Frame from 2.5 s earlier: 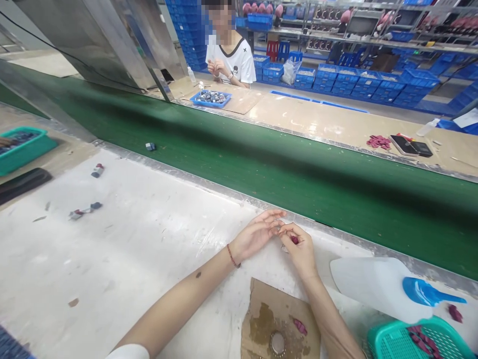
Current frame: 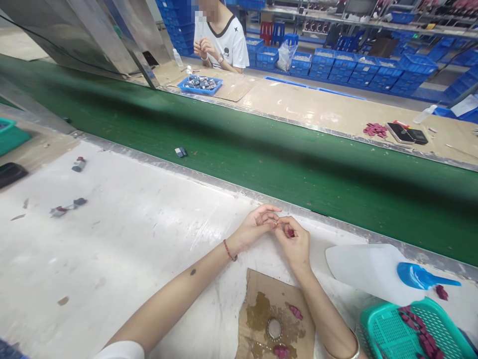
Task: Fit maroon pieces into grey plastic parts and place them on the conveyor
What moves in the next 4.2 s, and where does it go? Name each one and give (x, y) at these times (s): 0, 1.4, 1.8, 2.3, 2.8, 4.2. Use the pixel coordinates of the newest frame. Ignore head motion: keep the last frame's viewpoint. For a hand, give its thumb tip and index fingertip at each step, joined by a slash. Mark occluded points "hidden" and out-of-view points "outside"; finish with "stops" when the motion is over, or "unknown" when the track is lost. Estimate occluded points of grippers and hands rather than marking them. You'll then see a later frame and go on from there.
grey and navy plastic part: (181, 152) (181, 152) (181, 152) (181, 152) (181, 152) (266, 249)
small maroon piece: (291, 232) (289, 236) (283, 240) (285, 237) (285, 236) (313, 316)
left hand: (280, 225)/(279, 211) (268, 223)/(269, 201) (269, 226)/(269, 203) (267, 222)/(268, 201) (266, 219)/(268, 201) (269, 250)/(265, 248)
right hand: (278, 226)/(275, 227) (275, 224)/(274, 225) (270, 229)/(270, 227) (273, 225)/(270, 226) (271, 224)/(271, 227) (308, 320)/(306, 307)

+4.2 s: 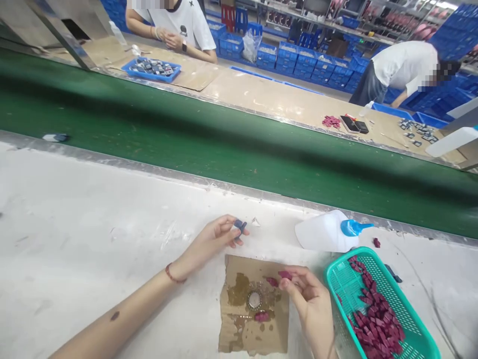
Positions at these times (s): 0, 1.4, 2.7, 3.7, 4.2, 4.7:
grey and navy plastic part: (239, 226) (217, 261) (242, 269) (250, 165) stops
grey and navy plastic part: (56, 138) (56, 138) (56, 138) (56, 138) (165, 159) (223, 250)
small maroon piece: (285, 275) (259, 273) (255, 274) (257, 167) stops
left hand: (244, 229)/(241, 230) (245, 276)/(252, 272) (247, 280)/(253, 274) (219, 173)/(221, 163) (176, 157)/(181, 161) (245, 255)/(244, 237)
right hand: (281, 278)/(280, 271) (261, 277)/(262, 274) (259, 280)/(250, 271) unknown

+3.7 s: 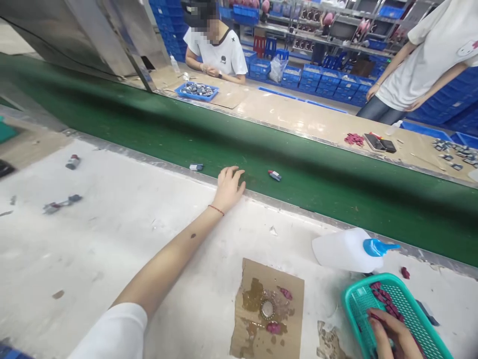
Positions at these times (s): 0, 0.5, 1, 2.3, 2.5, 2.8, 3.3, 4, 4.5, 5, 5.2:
grey and navy plastic part: (196, 168) (207, 168) (255, 251) (259, 259) (258, 259) (260, 262) (262, 267) (253, 206) (264, 188) stops
small maroon piece: hidden (286, 294) hidden (268, 264) (268, 266) (265, 264) (268, 268) (262, 206) (271, 185) stops
left hand: (243, 183)/(246, 173) (210, 166)/(213, 169) (264, 262)/(263, 245) (267, 267)/(270, 263) (266, 266)/(270, 263) (268, 269)/(272, 264) (270, 270)/(274, 268) (256, 210)/(257, 202) (272, 232)/(281, 223) (253, 215)/(265, 215) (253, 215)/(264, 214)

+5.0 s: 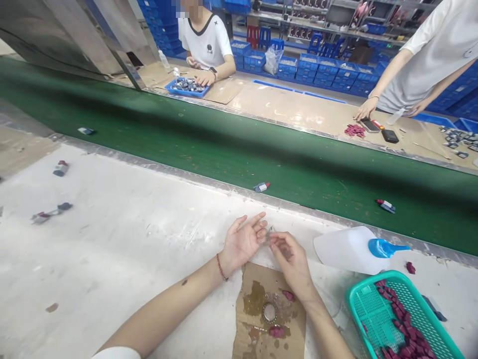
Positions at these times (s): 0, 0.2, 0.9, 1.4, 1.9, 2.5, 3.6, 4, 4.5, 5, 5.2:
right hand: (271, 243)/(268, 239) (269, 242)/(266, 240) (268, 242)/(267, 246) (268, 242)/(269, 248) (268, 243)/(270, 252) (270, 242)/(270, 253) (276, 241)/(274, 253) (273, 241)/(265, 248) (274, 242)/(266, 245) (266, 248)/(260, 247) (266, 247)/(263, 248)

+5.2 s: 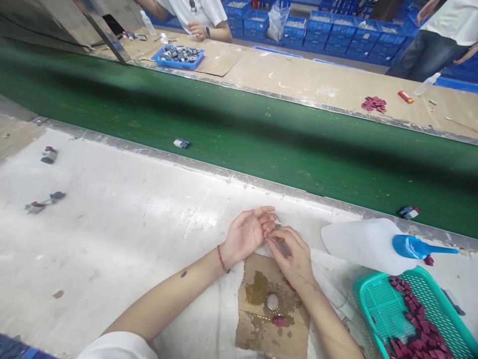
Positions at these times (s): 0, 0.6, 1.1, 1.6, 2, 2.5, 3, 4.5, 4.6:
grey and navy plastic part: (181, 144) (181, 144) (181, 144) (181, 144) (181, 144) (243, 165) (278, 230) (261, 252) (258, 250)
left hand: (258, 210)/(271, 209) (259, 210)/(271, 209) (259, 209)/(271, 209) (260, 211)/(272, 210) (267, 216)/(276, 214) (241, 167)/(244, 162) (272, 226)/(272, 224) (266, 254)/(271, 241) (265, 255)/(272, 236)
right hand: (270, 238)/(266, 240) (274, 236)/(268, 239) (273, 238)/(268, 240) (276, 237)/(272, 241) (281, 234)/(278, 237) (364, 296)/(349, 291) (378, 325)/(369, 326) (290, 320)/(271, 309) (287, 322)/(268, 308)

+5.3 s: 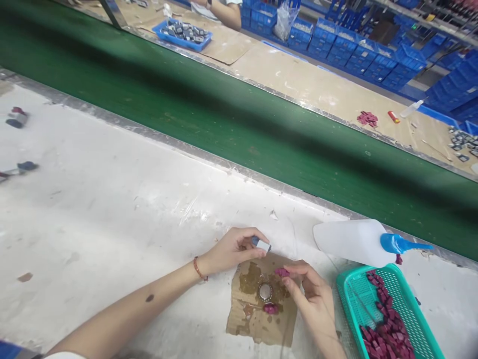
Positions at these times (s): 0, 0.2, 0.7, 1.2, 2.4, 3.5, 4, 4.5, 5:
grey and navy plastic part: (261, 244) (262, 246) (271, 245) (288, 248) (292, 253) (310, 168) stops
small maroon piece: (282, 272) (284, 256) (289, 250) (313, 249) (310, 258) (317, 163) stops
left hand: (267, 253)/(268, 246) (268, 253)/(266, 254) (269, 253)/(270, 256) (269, 255)/(272, 255) (269, 254)/(267, 259) (264, 200)/(267, 204) (254, 205)/(263, 211) (254, 207)/(265, 208) (255, 207)/(268, 210)
right hand: (284, 274)/(280, 271) (283, 260)/(281, 258) (280, 257)/(280, 253) (279, 259)/(279, 256) (279, 256)/(272, 254) (288, 248)/(282, 243) (279, 240)/(275, 235) (274, 237)/(273, 239) (274, 237)/(274, 242)

